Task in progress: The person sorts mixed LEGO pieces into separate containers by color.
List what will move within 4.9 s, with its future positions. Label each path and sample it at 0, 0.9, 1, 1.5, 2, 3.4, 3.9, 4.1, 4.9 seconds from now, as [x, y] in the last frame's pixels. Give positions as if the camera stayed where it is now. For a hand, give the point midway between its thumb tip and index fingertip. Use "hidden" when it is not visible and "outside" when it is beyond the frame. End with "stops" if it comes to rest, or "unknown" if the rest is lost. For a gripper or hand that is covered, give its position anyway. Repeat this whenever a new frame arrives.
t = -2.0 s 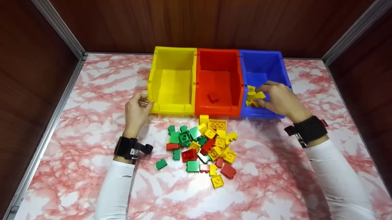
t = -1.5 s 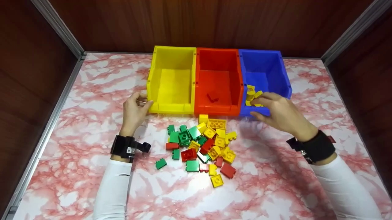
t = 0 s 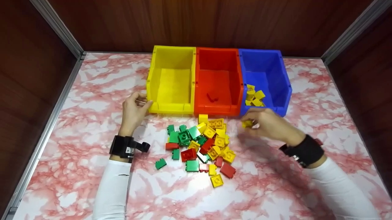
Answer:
small yellow LEGO brick: [247, 123] [264, 100] [264, 100] [260, 99] stops
red LEGO brick: [208, 145] [208, 145] [208, 145] [208, 145] [208, 145] [204, 149] [209, 134] [213, 120] [215, 99]
right hand: [246, 125] [264, 101] [263, 100] [261, 98] [259, 98] [205, 149] [211, 135] [213, 121] [218, 101]

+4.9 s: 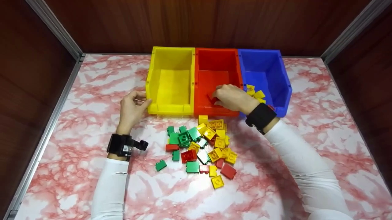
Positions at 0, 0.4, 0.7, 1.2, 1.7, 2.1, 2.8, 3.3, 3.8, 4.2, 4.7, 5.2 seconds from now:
small yellow LEGO brick: [225, 152] [225, 152] [225, 152] [225, 152] [225, 152] [230, 154] [245, 122] [252, 101] [250, 100] stops
right hand: [217, 101] [217, 100] [218, 104] [227, 129] [229, 155] [227, 155] [250, 126] [254, 103] [250, 101] [252, 109] [240, 143] [230, 159]

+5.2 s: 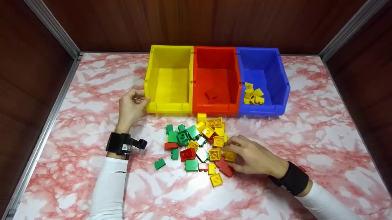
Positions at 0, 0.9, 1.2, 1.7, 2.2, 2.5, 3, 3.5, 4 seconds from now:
square yellow LEGO brick: [230, 156] [247, 136] [260, 110] [266, 99] hidden hidden hidden [266, 102] [266, 102]
right hand: [229, 157] [246, 138] [259, 112] [266, 97] [265, 97] [262, 97] [254, 112] [229, 141] [220, 142]

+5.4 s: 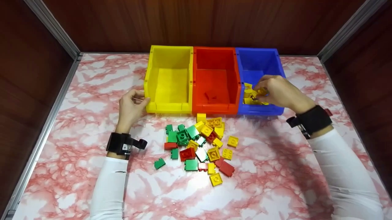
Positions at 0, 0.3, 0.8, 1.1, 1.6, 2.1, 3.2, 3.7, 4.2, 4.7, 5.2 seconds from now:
square yellow LEGO brick: [262, 92] [257, 94] [255, 94] [254, 100] [254, 100] [254, 100] hidden hidden hidden hidden hidden
square yellow LEGO brick: [233, 141] [233, 141] [233, 141] [233, 141] [233, 141] [232, 142] [256, 112] [261, 99] [257, 97] [258, 102] [258, 102]
right hand: [258, 94] [255, 96] [252, 96] [249, 102] [238, 135] [232, 144] [255, 116] [260, 102] [263, 100] [254, 100] [230, 118]

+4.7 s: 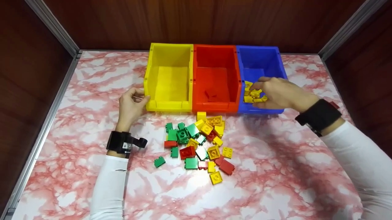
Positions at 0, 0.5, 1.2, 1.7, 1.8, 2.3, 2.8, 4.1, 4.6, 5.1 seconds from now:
square yellow LEGO brick: [206, 129] [206, 129] [205, 129] [211, 128] [216, 126] [248, 101] [261, 91] [253, 98] stops
right hand: [254, 98] [230, 117] [206, 133] [212, 131] [217, 129] [248, 105] [261, 93] [246, 96] [225, 116] [217, 122]

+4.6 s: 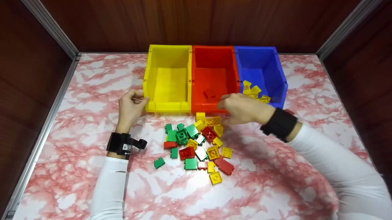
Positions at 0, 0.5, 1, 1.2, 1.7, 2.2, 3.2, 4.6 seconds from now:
long yellow LEGO brick: [213, 121] [209, 123] [210, 122] [217, 118] [249, 96] [258, 83] [250, 91] [250, 91]
right hand: [223, 116] [216, 123] [215, 124] [220, 120] [249, 97] [257, 85] [249, 83] [225, 138]

